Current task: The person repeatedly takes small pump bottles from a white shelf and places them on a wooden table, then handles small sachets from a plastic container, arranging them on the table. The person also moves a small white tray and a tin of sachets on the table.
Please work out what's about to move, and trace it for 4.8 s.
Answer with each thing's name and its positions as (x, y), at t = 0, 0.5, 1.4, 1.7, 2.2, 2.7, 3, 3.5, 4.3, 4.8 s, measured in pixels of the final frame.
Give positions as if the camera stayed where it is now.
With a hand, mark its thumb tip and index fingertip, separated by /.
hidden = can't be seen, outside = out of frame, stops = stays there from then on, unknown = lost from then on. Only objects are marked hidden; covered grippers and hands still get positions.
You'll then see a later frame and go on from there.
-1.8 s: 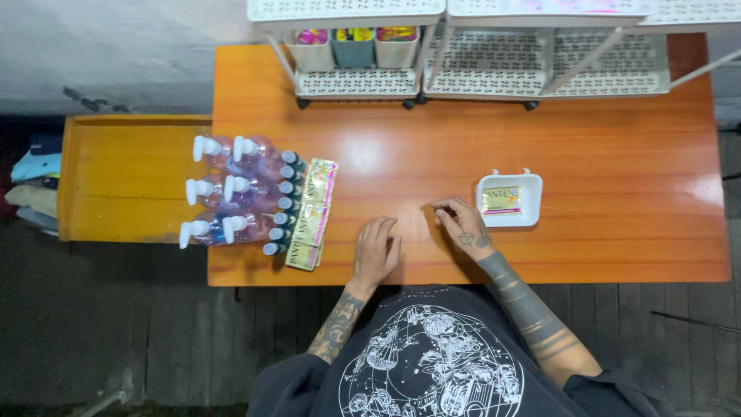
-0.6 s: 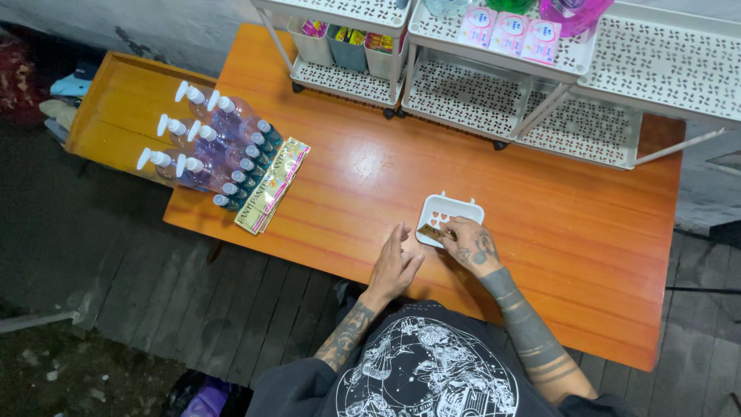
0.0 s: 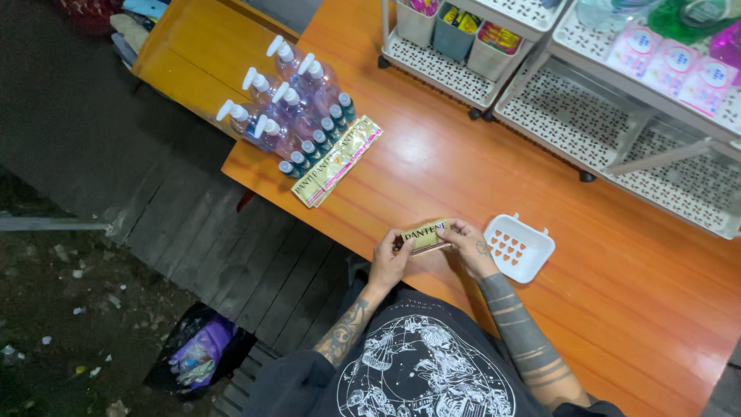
gold Pantene sachet: (426, 237) (370, 164) (352, 140) hidden hidden hidden hidden hidden hidden hidden
small white tray with heart-shaped holes: (516, 248) (516, 248) (516, 248) (516, 248) (519, 248) (500, 240) (471, 211) (443, 139) (447, 121) (450, 125)
left hand: (413, 240)/(409, 240) (342, 199)/(340, 179) (346, 199)/(345, 181) (394, 215)/(394, 198) (495, 260)/(495, 227) (479, 254)/(479, 225) (449, 224)/(446, 199) (413, 139)/(415, 119) (435, 108)/(438, 83) (467, 55)/(478, 26)
right hand: (441, 230)/(437, 227) (384, 154)/(384, 151) (370, 157)/(376, 150) (421, 204)/(421, 197) (549, 270)/(558, 262) (523, 263)/(532, 254) (494, 233)/(501, 223) (460, 157)/(470, 148) (451, 107)/(467, 89) (478, 50)/(503, 26)

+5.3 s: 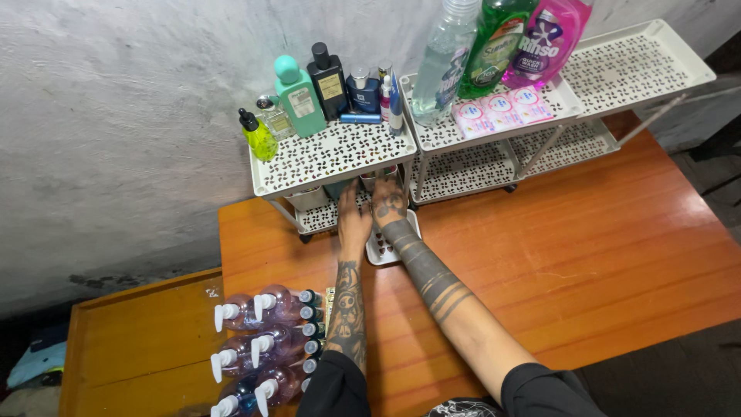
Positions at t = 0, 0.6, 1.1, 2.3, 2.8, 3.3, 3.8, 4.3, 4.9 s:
white container of red and yellow sachets: (380, 177) (381, 178) (380, 185) (522, 268) (527, 265) (527, 264) (526, 256) (524, 258) (528, 269)
left hand: (367, 203)/(355, 180) (371, 204)/(356, 187) (379, 204)/(360, 186) (535, 298)/(499, 270) (542, 296)/(506, 265) (545, 291)/(509, 261) (538, 288)/(515, 262) (546, 284)/(517, 263) (536, 306)/(521, 290)
right hand: (374, 192)/(376, 166) (378, 194)/(388, 184) (385, 210)/(393, 199) (551, 295)/(556, 282) (567, 289)/(563, 277) (571, 275)/(567, 269) (568, 276)/(565, 271) (561, 277)/(557, 273) (571, 262)/(566, 258)

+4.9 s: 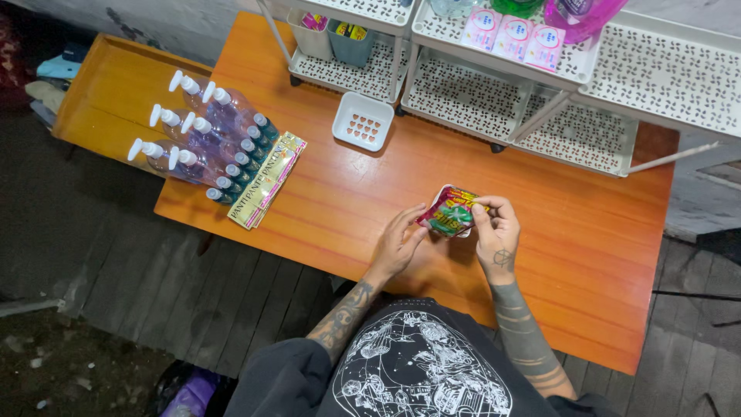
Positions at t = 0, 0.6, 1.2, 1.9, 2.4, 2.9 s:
pink and green Rinso sachet: (453, 214) (306, 210) (245, 214) (274, 226) (284, 231) (284, 231)
left hand: (424, 229)/(423, 211) (321, 241)/(320, 235) (269, 249)/(264, 232) (313, 256)/(303, 230) (416, 243)/(420, 215) (429, 224)/(435, 217)
right hand: (476, 207)/(477, 202) (331, 216)/(331, 208) (291, 231)/(285, 212) (356, 241)/(358, 224) (439, 233)/(442, 223) (451, 231)/(454, 226)

